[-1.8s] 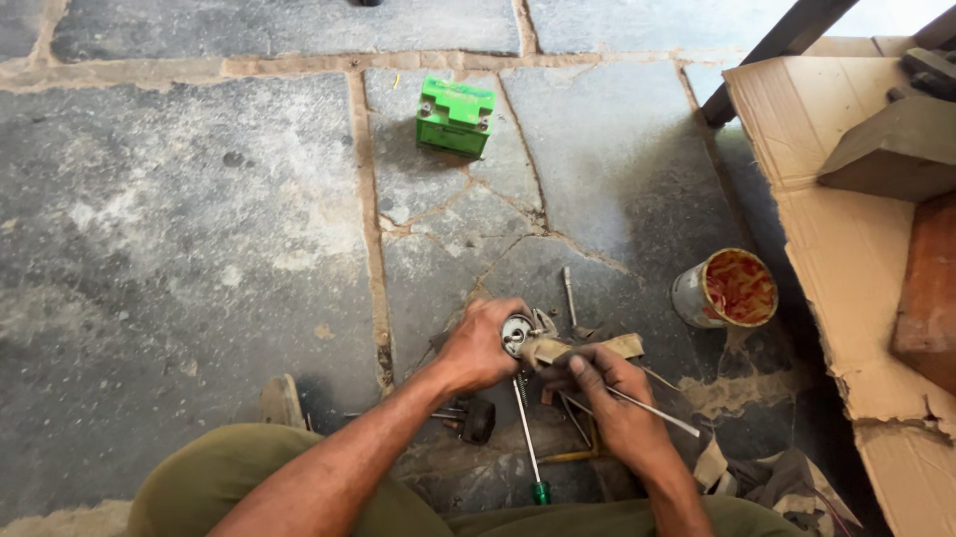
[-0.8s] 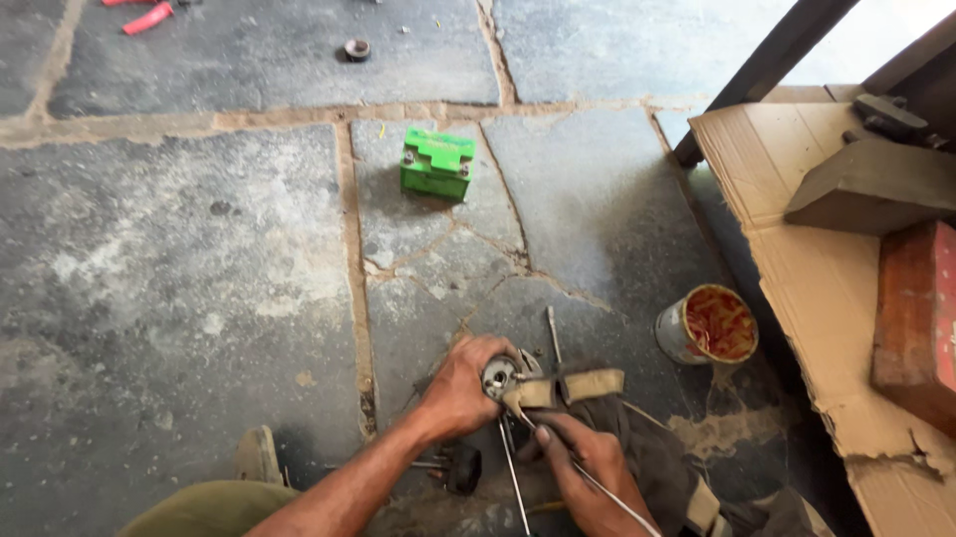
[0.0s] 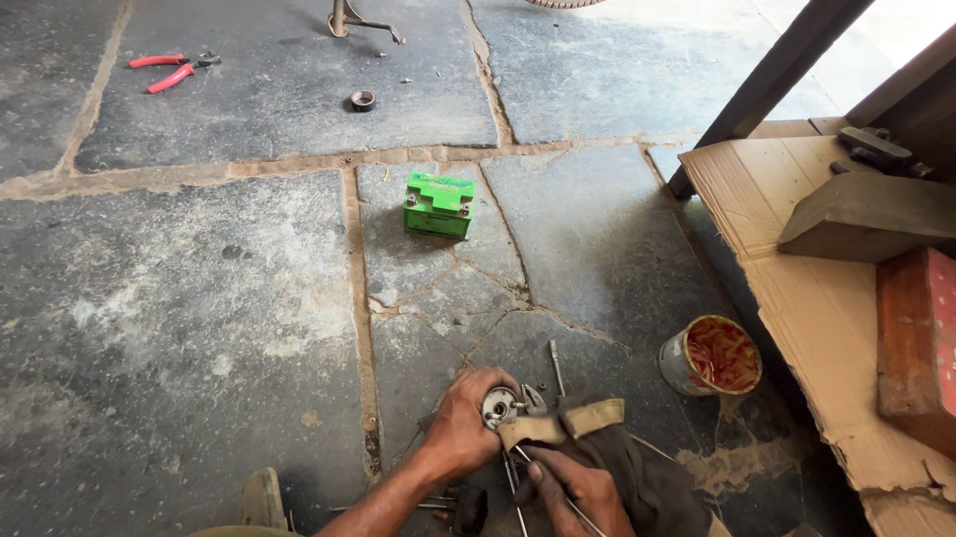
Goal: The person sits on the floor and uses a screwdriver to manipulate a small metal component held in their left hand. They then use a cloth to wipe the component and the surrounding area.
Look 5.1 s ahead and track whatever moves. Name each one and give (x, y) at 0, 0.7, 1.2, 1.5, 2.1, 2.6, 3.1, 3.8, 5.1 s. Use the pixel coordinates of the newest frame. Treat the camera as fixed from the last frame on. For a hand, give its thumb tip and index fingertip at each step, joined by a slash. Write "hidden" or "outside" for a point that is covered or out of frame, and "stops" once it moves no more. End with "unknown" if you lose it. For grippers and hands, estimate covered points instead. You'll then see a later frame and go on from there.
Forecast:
cylindrical metal motor housing: (499, 406) (499, 407) (501, 409) (502, 412) (500, 410) (503, 411) (502, 413) (501, 412) (503, 425)
thin metal screwdriver rod: (568, 503) (585, 503) (593, 509) (595, 511) (581, 513) (568, 518) (577, 514) (594, 515) (578, 513)
left hand: (531, 427)/(514, 398) (523, 427)/(514, 397) (529, 440)/(518, 405) (529, 436)/(521, 405) (530, 435)/(515, 401) (513, 436)/(514, 400) (524, 441)/(516, 401) (507, 434)/(512, 398) (492, 431)/(510, 400)
right hand: (541, 458)/(536, 436) (544, 468)/(533, 445) (539, 465)/(530, 441) (539, 467)/(527, 446) (532, 465)/(525, 440) (532, 472)/(528, 438) (527, 466)/(520, 442) (536, 469)/(527, 457) (533, 466)/(525, 453)

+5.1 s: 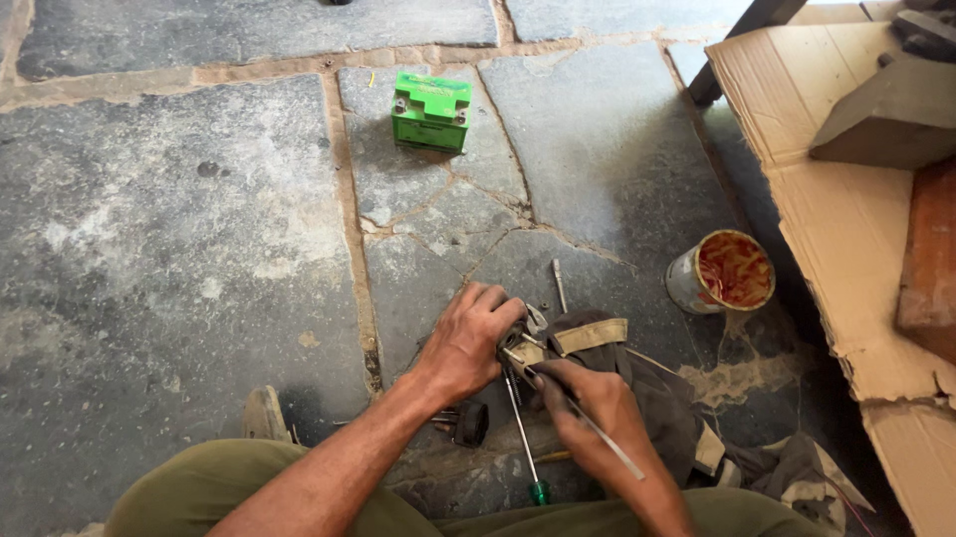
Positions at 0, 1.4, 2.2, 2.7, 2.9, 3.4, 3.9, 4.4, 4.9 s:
cylindrical metal motor housing: (512, 342) (502, 325) (511, 342) (511, 334) (507, 341) (515, 334) (513, 334) (508, 331) (512, 321)
thin metal screwdriver rod: (590, 425) (586, 422) (615, 409) (587, 426) (615, 406) (612, 415) (582, 430) (598, 410) (633, 420)
dark cloth with tan trim: (639, 392) (639, 389) (642, 387) (643, 390) (639, 384) (650, 391) (647, 395) (645, 388) (660, 393)
left hand: (501, 348)/(519, 316) (528, 346)/(521, 315) (527, 370)/(532, 332) (514, 338)/(520, 312) (522, 352)/(526, 322) (518, 338)/(522, 311) (519, 339)/(520, 309) (520, 340)/(524, 311) (538, 346)/(530, 305)
right hand: (544, 381)/(536, 368) (543, 367)/(536, 344) (550, 375)/(536, 363) (541, 375)/(531, 359) (546, 364)/(529, 360) (549, 371)/(533, 356) (544, 364)/(540, 344) (550, 349)/(536, 333) (577, 355)/(560, 333)

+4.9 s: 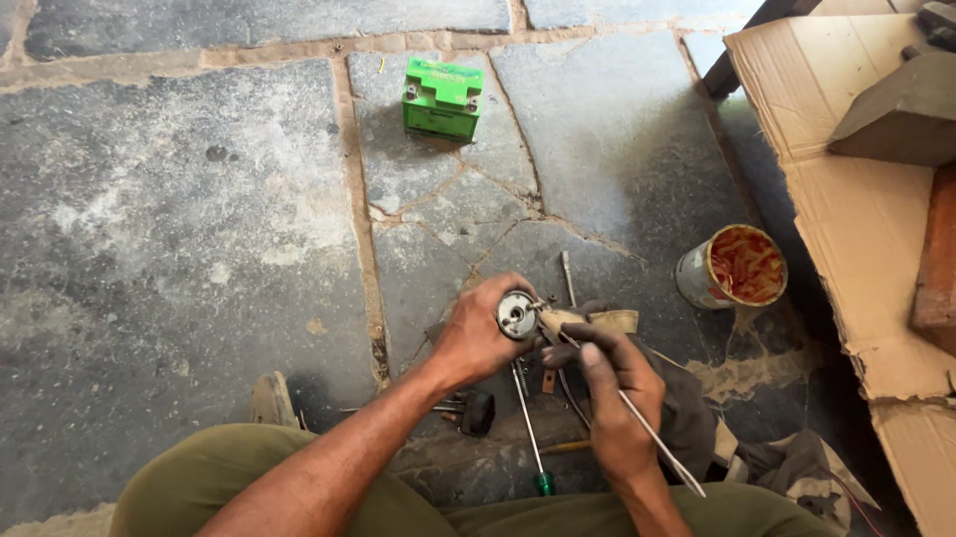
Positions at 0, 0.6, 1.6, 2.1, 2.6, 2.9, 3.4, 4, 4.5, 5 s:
cylindrical metal motor housing: (517, 315) (518, 326) (515, 332) (512, 328) (513, 328) (514, 330) (514, 335) (513, 332) stops
thin metal screwdriver rod: (635, 415) (602, 398) (605, 395) (588, 411) (586, 410) (594, 406) (601, 400) (588, 408) (595, 414) (554, 419)
dark cloth with tan trim: (663, 388) (652, 383) (649, 383) (647, 385) (649, 385) (649, 386) (649, 384) (652, 385) (649, 383) (645, 380)
left hand: (542, 340)/(535, 300) (541, 350)/(538, 315) (538, 354)/(536, 317) (528, 353)/(535, 316) (531, 351)/(532, 314) (538, 353)/(529, 318) (520, 352)/(526, 316) (520, 348)/(524, 315) (523, 343)/(526, 307) (528, 340)/(526, 306)
right hand: (582, 349)/(564, 327) (547, 345)/(541, 340) (542, 355)/(536, 339) (534, 357)/(534, 347) (540, 352)/(539, 335) (540, 355)/(538, 340) (543, 361)/(542, 347) (545, 360)/(544, 348) (551, 349)/(549, 349) (536, 357)/(542, 358)

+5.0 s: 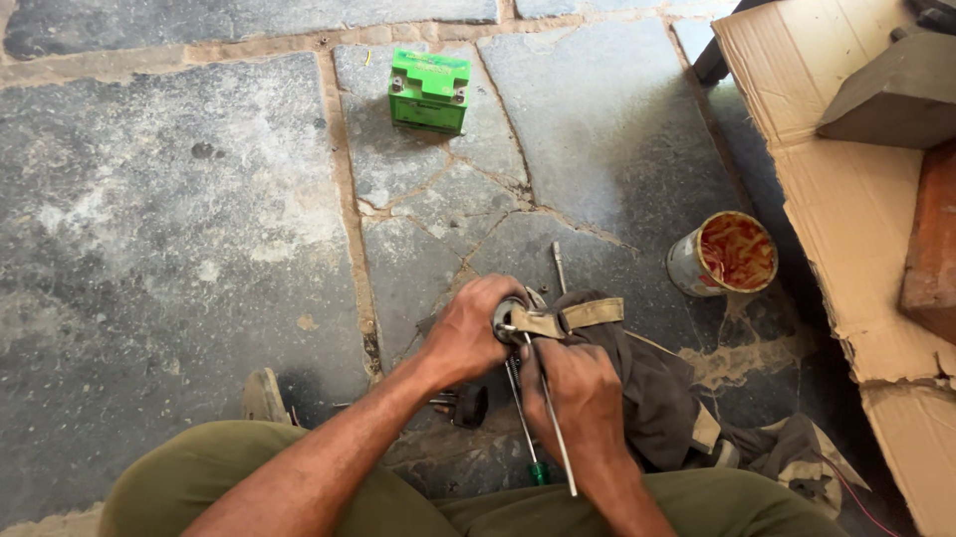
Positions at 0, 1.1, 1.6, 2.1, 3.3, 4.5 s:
thin metal screwdriver rod: (550, 413) (585, 399) (586, 394) (570, 406) (583, 403) (597, 416)
right hand: (530, 351)/(537, 352) (540, 339)/(535, 332) (543, 337)/(540, 331) (531, 353)/(533, 342) (542, 347)/(542, 328) (537, 357)/(535, 341)

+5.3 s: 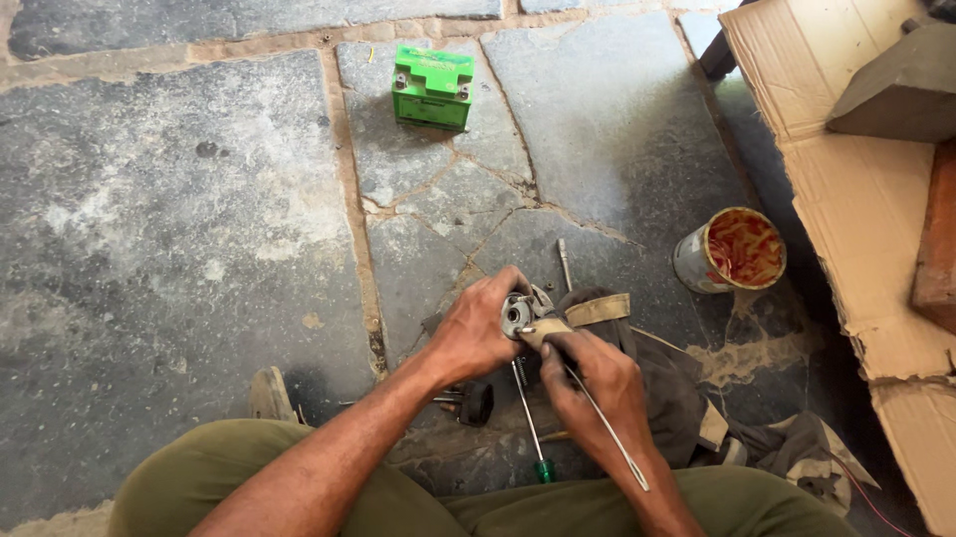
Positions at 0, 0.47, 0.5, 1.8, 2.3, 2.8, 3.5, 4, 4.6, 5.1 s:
cylindrical metal motor housing: (517, 315) (520, 326) (518, 325) (525, 330) (523, 334) (520, 335) (520, 337) (522, 336) (525, 332) (521, 324)
thin metal screwdriver rod: (599, 415) (589, 413) (589, 412) (608, 404) (610, 412) (601, 413) (603, 413) (603, 397) (609, 397) (848, 418)
dark cloth with tan trim: (653, 371) (652, 374) (652, 373) (651, 374) (650, 376) (649, 376) (648, 376) (651, 374) (653, 377) (633, 372)
left hand: (527, 339)/(522, 295) (532, 342)/(530, 301) (534, 341)/(529, 301) (528, 348)/(528, 312) (520, 351)/(529, 310) (516, 354)/(528, 312) (521, 353)/(527, 312) (530, 356)/(524, 315) (525, 351)/(531, 309) (533, 349)/(525, 306)
right hand: (546, 353)/(548, 340) (548, 352)/(551, 332) (548, 351)/(551, 331) (539, 342)/(537, 332) (537, 348)/(536, 338) (530, 353)/(530, 336) (533, 352)/(533, 337) (544, 339)/(544, 329) (546, 342)/(544, 337) (833, 311)/(813, 301)

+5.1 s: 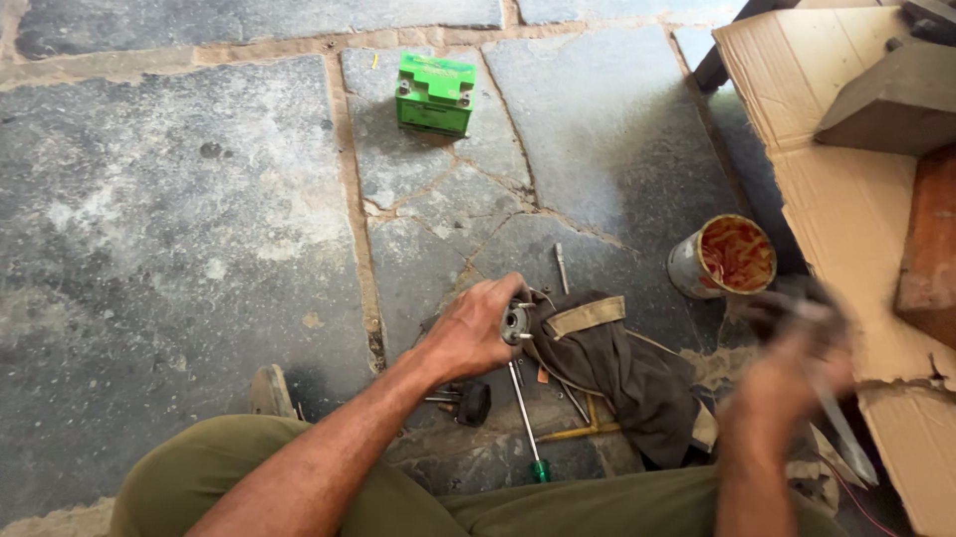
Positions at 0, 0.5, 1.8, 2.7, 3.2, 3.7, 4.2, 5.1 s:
cylindrical metal motor housing: (514, 322) (494, 290) (503, 342) (473, 361) (473, 361) (458, 366) (456, 337) (444, 325)
thin metal screwdriver rod: (834, 410) (517, 381) (687, 391) (594, 439) (523, 431) (513, 422) (666, 336) (533, 404)
dark cloth with tan trim: (624, 368) (644, 366) (730, 356) (689, 372) stops
left hand: (526, 346)/(518, 304) (504, 307)/(494, 269) (535, 385)/(511, 316) (499, 407)/(492, 333) (497, 260)/(477, 252) (459, 437)/(472, 331) (454, 283)/(466, 316) (430, 271)/(459, 310)
right hand: (818, 306)/(799, 295) (515, 350)/(541, 333) (697, 338)/(715, 322) (606, 403)/(591, 379) (539, 410)/(522, 391) (525, 400)/(522, 376) (588, 313)/(573, 310) (514, 382)/(515, 350)

